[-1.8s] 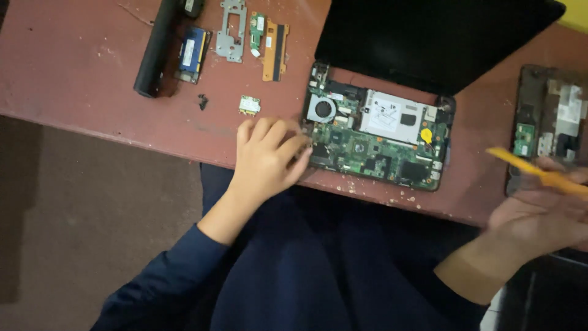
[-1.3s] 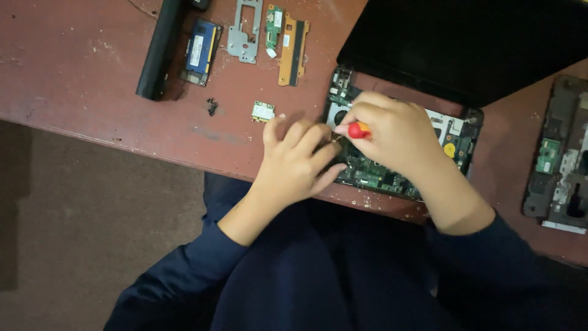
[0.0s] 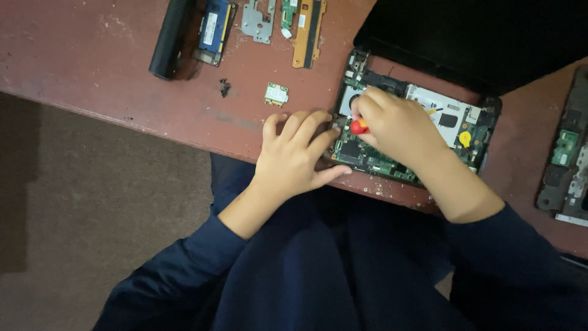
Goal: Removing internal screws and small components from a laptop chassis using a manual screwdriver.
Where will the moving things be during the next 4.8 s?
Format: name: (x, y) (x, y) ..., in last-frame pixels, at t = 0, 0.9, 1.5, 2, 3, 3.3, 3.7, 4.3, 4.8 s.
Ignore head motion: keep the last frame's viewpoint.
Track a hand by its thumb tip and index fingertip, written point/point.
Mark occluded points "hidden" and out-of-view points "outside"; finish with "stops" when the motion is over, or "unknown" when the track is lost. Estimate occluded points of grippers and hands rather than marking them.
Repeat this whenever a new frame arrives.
yellow screwdriver with red cap: (359, 126) (457, 71) (422, 58) (410, 63) (404, 60) (395, 59) (396, 50) (411, 50) (416, 49)
left hand: (350, 163)/(336, 132) (365, 163)/(343, 104) (367, 159)/(342, 102) (365, 156)/(342, 102) (365, 160)/(343, 104) (364, 160)/(343, 104) (363, 157)/(342, 103) stops
right hand: (358, 131)/(366, 116) (425, 68)/(500, 46) (394, 56)/(452, 40) (381, 63)/(430, 46) (405, 65)/(408, 48) (414, 27)/(407, 35) (406, 49)/(409, 28) (388, 38)/(419, 25) (396, 31)/outside

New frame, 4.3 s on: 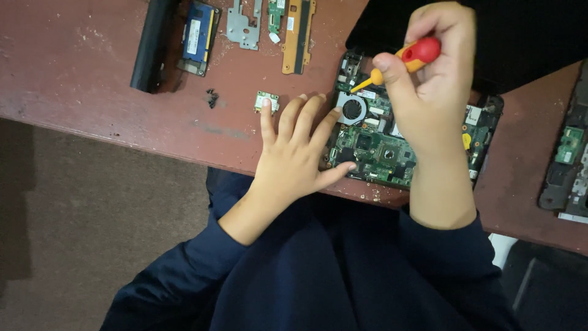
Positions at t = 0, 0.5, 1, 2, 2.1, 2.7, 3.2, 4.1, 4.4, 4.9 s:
yellow screwdriver with red cap: (404, 62) (409, 61) (406, 72) (403, 55) (398, 59) (386, 56) (409, 57) (414, 60) (410, 60) (399, 50)
left hand: (357, 164)/(336, 113) (356, 163)/(334, 110) (356, 162)/(334, 111) (355, 160)/(334, 109) (355, 160)/(334, 109) (355, 159)/(333, 108) (356, 159)/(332, 97) (356, 156)/(339, 108) stops
right hand: (380, 49)/(412, 35) (388, 42)/outside (394, 65)/(430, 53) (386, 40)/(424, 32) (382, 44)/(420, 35) (399, 57)/(417, 7) (392, 42)/(424, 39) (394, 52)/(424, 35) (399, 55)/(432, 39) (418, 50)/(425, 27)

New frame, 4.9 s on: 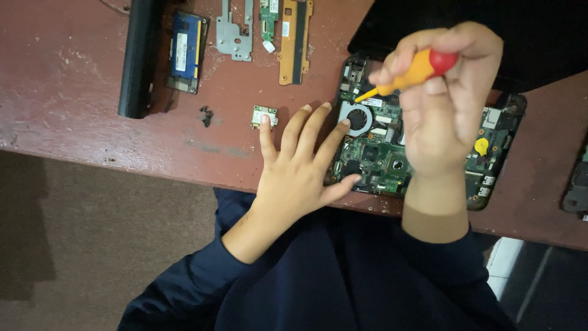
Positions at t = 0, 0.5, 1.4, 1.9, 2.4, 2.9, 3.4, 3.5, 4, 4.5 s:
yellow screwdriver with red cap: (410, 73) (410, 80) (414, 70) (416, 84) (414, 85) (412, 74) (428, 90) (425, 90) (405, 85) (414, 97)
right hand: (432, 73)/(440, 47) (390, 80)/(431, 34) (418, 71)/(439, 31) (406, 68)/(453, 48) (423, 85)/(428, 70) (422, 73)/(436, 36) (420, 87)/(450, 72) (412, 86)/(447, 71) (419, 89)/(427, 68) (394, 93)/(456, 53)

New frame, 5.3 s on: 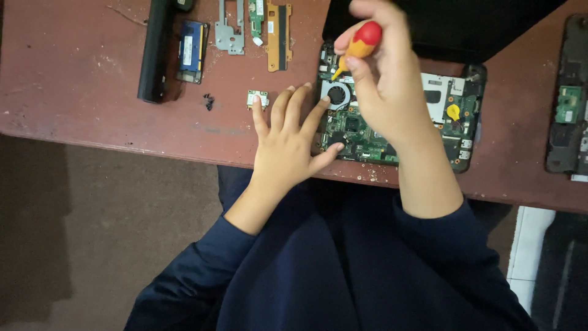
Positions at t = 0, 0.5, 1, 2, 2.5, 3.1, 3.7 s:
yellow screwdriver with red cap: (356, 52) (422, 48) (382, 48) (356, 43) (360, 45) stops
right hand: (352, 55)/(356, 10) (426, 41)/(455, 1) (380, 46)/(396, 11) (352, 49)/(354, 17) (340, 47)/(362, 25) (345, 45)/(362, 19) (356, 47)/(375, 7)

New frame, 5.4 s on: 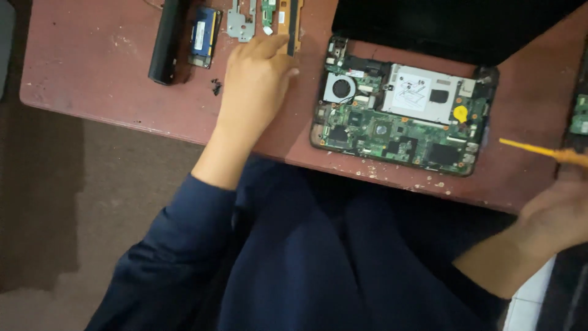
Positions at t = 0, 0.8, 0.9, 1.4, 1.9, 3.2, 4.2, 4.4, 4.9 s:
yellow screwdriver with red cap: hidden (563, 179) (563, 179) (571, 180) (447, 113) (379, 85) (388, 76) (388, 79) (384, 77)
left hand: (290, 69)/(289, 64) outside outside (351, 104)/(334, 58) (330, 103)/(339, 90) (337, 109)/(334, 101) stops

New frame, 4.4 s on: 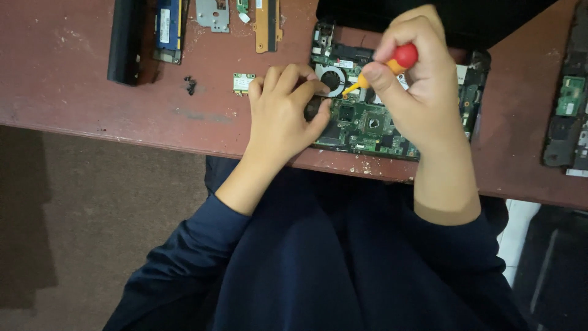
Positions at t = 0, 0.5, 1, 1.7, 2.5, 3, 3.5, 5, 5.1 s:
right hand: (366, 62)/(380, 55) (387, 68)/(384, 50) (378, 66)/(383, 34) (389, 72)/(384, 35) (383, 72)/(388, 55) (392, 69)/(391, 50) (394, 58)/(393, 33) (367, 67)/(384, 52) (365, 72)/(388, 33)

